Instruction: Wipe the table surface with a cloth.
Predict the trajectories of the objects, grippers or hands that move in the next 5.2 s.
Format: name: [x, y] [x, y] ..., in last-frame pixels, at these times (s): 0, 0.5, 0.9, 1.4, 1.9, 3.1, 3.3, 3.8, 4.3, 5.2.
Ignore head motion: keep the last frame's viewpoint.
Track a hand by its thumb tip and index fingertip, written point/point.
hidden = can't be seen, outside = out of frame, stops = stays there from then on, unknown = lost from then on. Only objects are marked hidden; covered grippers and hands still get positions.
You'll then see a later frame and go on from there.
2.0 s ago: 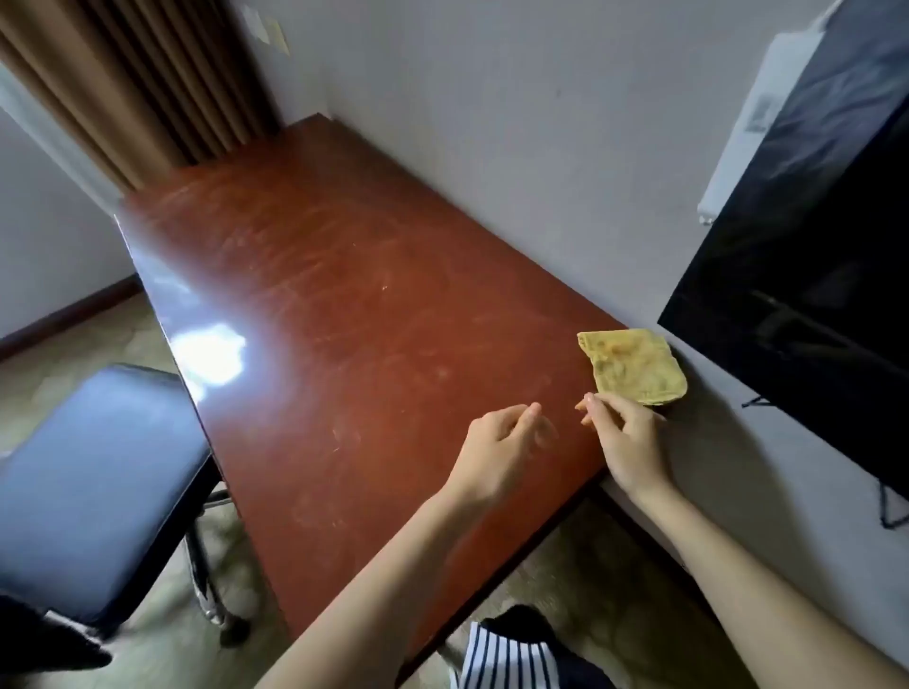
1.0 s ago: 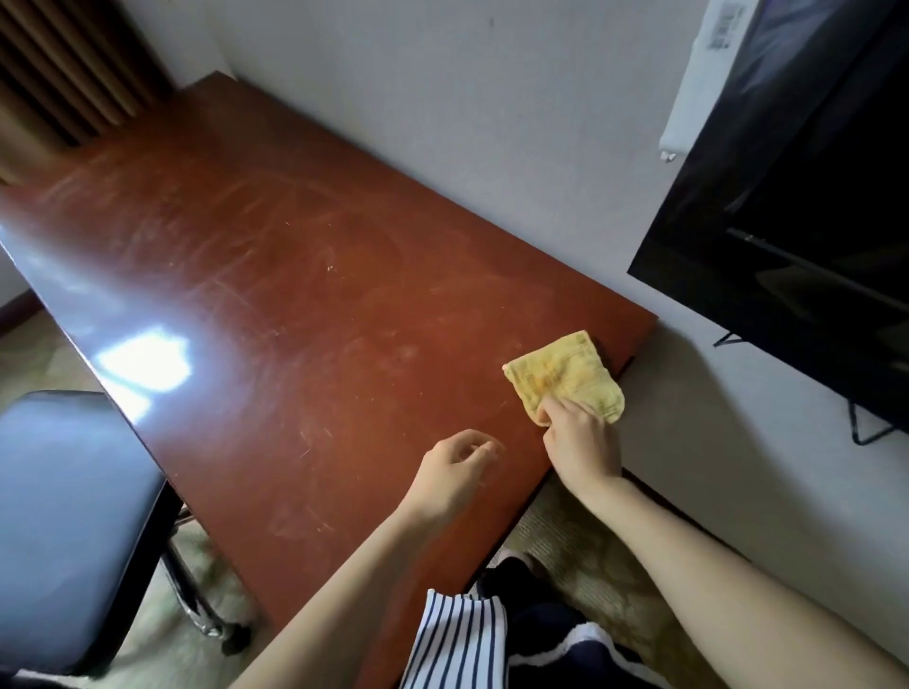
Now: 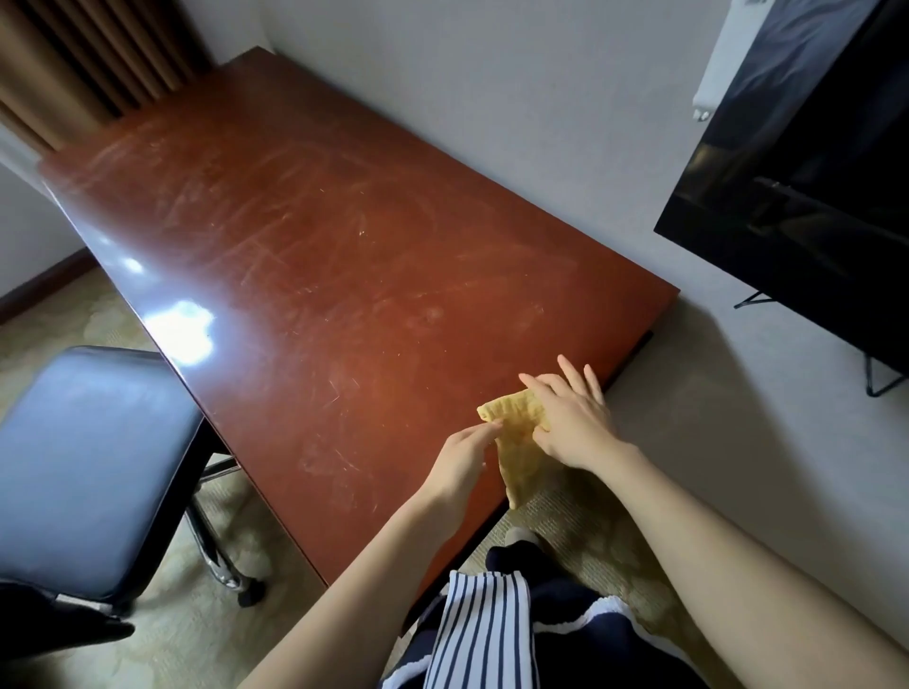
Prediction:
yellow cloth: [523, 438] [504, 431] [470, 426] [479, 431] [492, 371] [466, 390] [431, 460] [484, 437] [373, 447] [362, 427]
left hand: [502, 424]/[529, 434] [485, 411]/[468, 387] [443, 379]/[459, 394] [420, 397]/[425, 395] [405, 487]/[382, 462] [415, 611]/[328, 515] [411, 612]/[329, 516] [415, 608]/[329, 515] [396, 632]/[282, 595] [389, 615]/[301, 554]
right hand: [536, 419]/[524, 366] [511, 420]/[508, 414] [519, 361]/[457, 393] [508, 370]/[462, 379] [462, 379]/[454, 357] [429, 419]/[421, 379] [412, 514]/[394, 477] [500, 460]/[460, 448] [351, 490]/[327, 449] [367, 452]/[330, 435]

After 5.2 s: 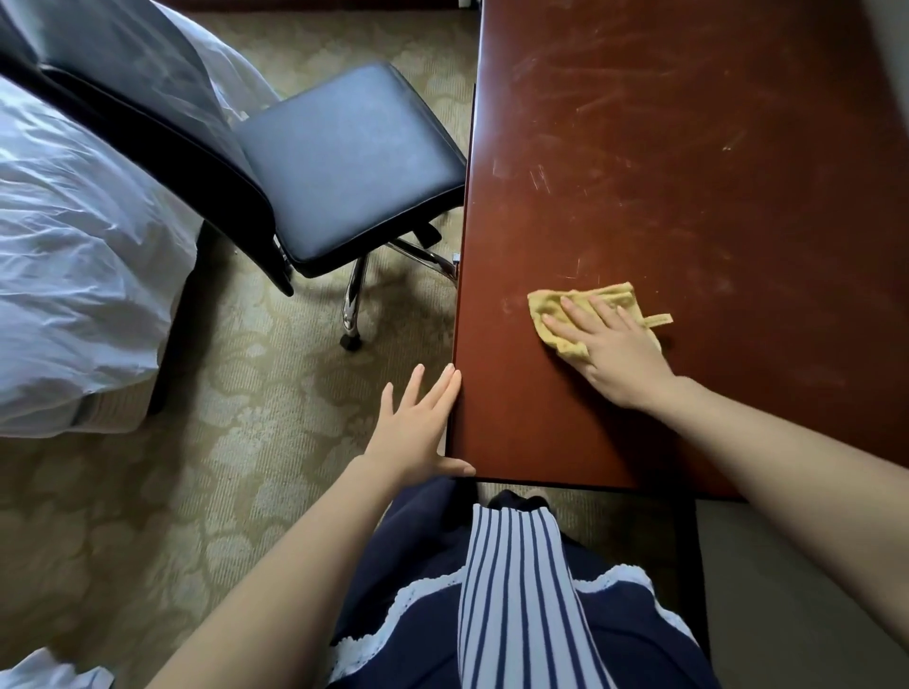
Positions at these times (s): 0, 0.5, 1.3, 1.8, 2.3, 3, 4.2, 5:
yellow cloth: [589, 324] [509, 392] outside [768, 391] [724, 472] outside outside [775, 403]
left hand: [475, 467]/[454, 364] [442, 398]/[420, 328] [629, 458]/[630, 341] [630, 458]/[630, 341] [616, 434]/[637, 341] [661, 442]/[708, 357] [649, 409]/[676, 329] [620, 435]/[644, 335]
right hand: [560, 345]/[546, 303] [485, 444]/[467, 410] [864, 448]/[888, 417] [703, 380]/[728, 343] [671, 490]/[696, 443] outside outside [725, 424]/[733, 377]

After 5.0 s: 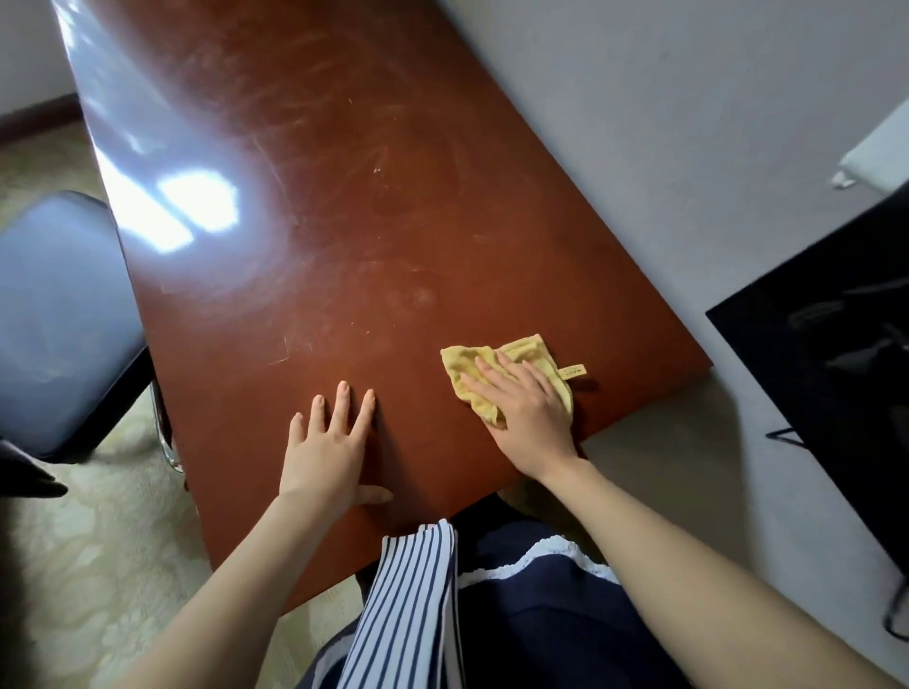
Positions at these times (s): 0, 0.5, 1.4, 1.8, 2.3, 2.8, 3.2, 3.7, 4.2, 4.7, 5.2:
yellow cloth: [507, 379] [655, 326] [520, 449] [643, 345] [546, 305] [476, 417] [520, 341] [445, 282] [431, 407] [515, 265] [428, 313]
left hand: [394, 487]/[369, 382] [396, 489]/[371, 382] [392, 495]/[370, 384] [394, 494]/[371, 384] [397, 488]/[369, 382] [397, 480]/[367, 382] [394, 473]/[368, 382] [357, 470]/[312, 391] [346, 460]/[270, 386] [351, 462]/[277, 384] [349, 462]/[277, 382]
right hand: [483, 418]/[464, 376] [617, 334]/[624, 303] [516, 479]/[480, 457] [608, 366]/[609, 326] [503, 318]/[500, 289] [470, 455]/[433, 434] [518, 376]/[489, 340] [418, 309]/[397, 274] [441, 439]/[391, 423] [503, 294]/[487, 264] [416, 338]/[385, 308]

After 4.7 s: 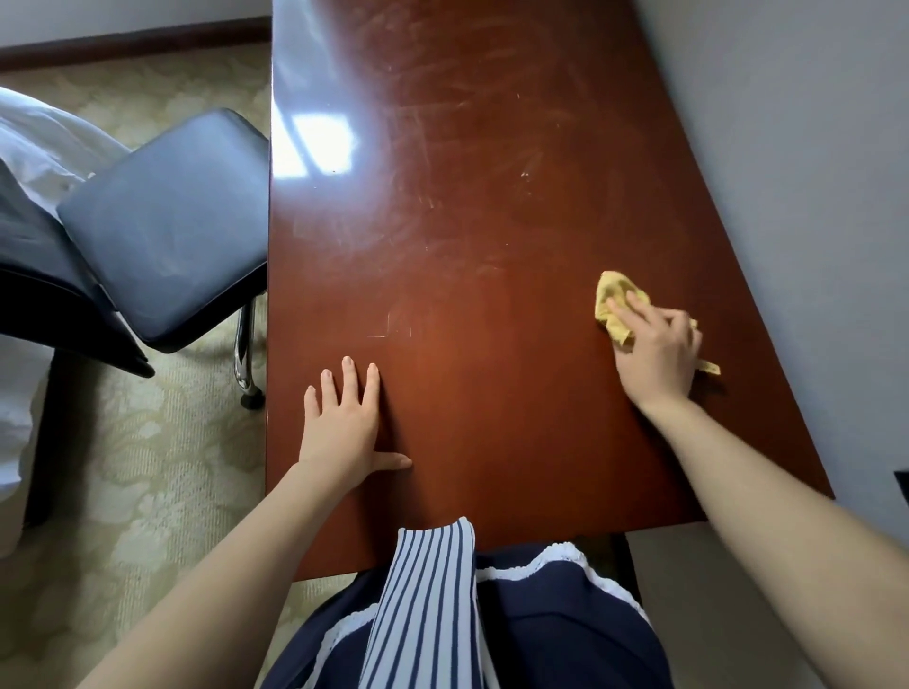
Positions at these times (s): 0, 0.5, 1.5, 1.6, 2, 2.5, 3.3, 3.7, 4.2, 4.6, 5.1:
yellow cloth: [639, 315] [532, 335] [517, 268] [499, 274] [419, 390] [426, 401] [309, 462] [337, 406] [358, 327] [327, 345] [323, 473]
left hand: [414, 456]/[369, 358] [413, 456]/[370, 357] [395, 439]/[368, 356] [394, 439]/[369, 356] [388, 453]/[340, 379] [341, 516]/[277, 445] [170, 527]/[185, 446] [214, 418]/[237, 351] [248, 341]/[282, 290] [271, 307]/[326, 275] [318, 349]/[386, 315]
right hand: [614, 340]/[609, 304] [511, 356]/[491, 317] [496, 278]/[496, 247] [462, 282]/[461, 253] [417, 435]/[370, 404] [442, 418]/[385, 420] [266, 476]/[270, 432] [297, 433]/[296, 386] [315, 335]/[325, 301] [290, 327]/[321, 303] [290, 473]/[326, 428]

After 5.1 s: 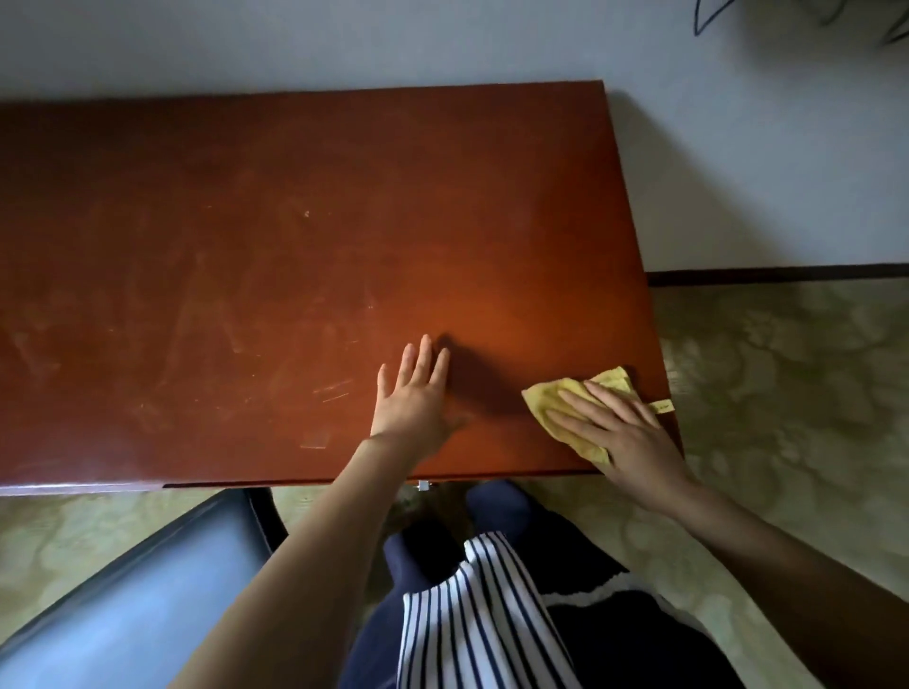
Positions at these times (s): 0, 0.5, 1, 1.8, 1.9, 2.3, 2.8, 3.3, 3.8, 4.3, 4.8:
yellow cloth: [588, 411] [569, 243] [484, 276] [540, 221] [541, 198] [496, 124] [475, 186] [560, 112] [447, 102] [458, 155] [575, 96]
left hand: [472, 408]/[443, 339] [479, 387]/[439, 322] [447, 325]/[431, 301] [448, 234]/[423, 216] [448, 226]/[422, 204] [441, 227]/[414, 197] [437, 222]/[408, 194] [440, 224]/[415, 196] [443, 226]/[419, 197] [435, 225]/[405, 202] [437, 227]/[408, 201]
right hand: [583, 454]/[547, 407] [549, 272]/[533, 237] [458, 315]/[434, 284] [539, 254]/[512, 221] [534, 231]/[511, 198] [466, 141]/[457, 118] [457, 209]/[441, 201] [534, 131]/[531, 110] [414, 122]/[409, 96] [448, 180]/[428, 169] [553, 112]/[550, 95]

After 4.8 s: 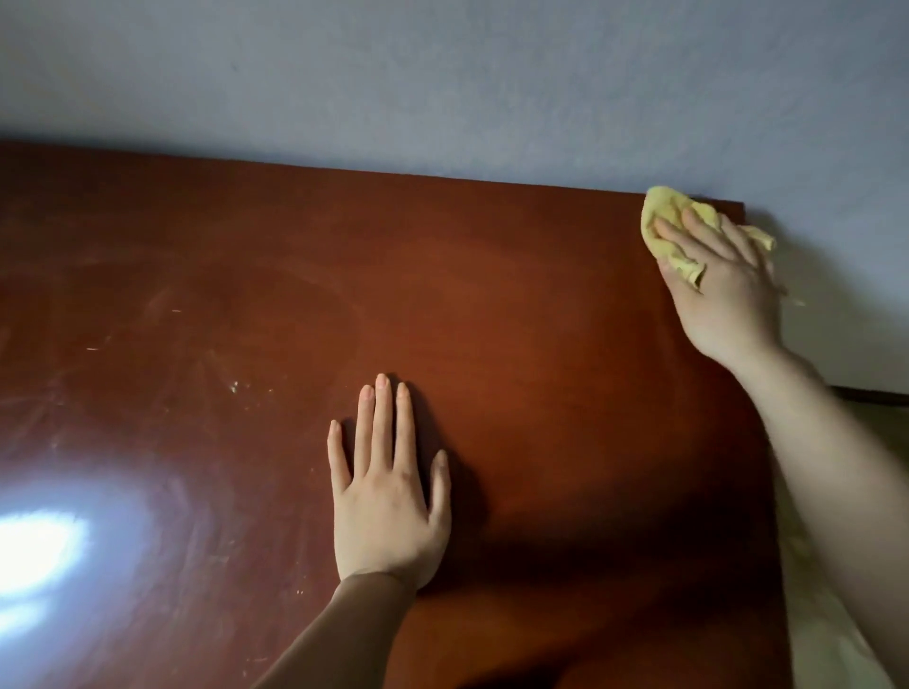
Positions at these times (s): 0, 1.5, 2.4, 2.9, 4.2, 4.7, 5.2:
yellow cloth: [702, 240] [369, 205] [476, 227] [429, 230] [453, 442] [360, 358] [363, 606]
left hand: [436, 447]/[397, 385] [440, 447]/[401, 385] [440, 448]/[401, 387] [437, 449]/[399, 388] [321, 612]/[311, 522] [276, 667]/[252, 577] outside
right hand: [659, 262]/[657, 221] [315, 239]/[303, 203] [451, 262]/[428, 230] [387, 263]/[368, 223] [431, 493]/[400, 446] [301, 396]/[297, 349] [313, 685]/[285, 628]

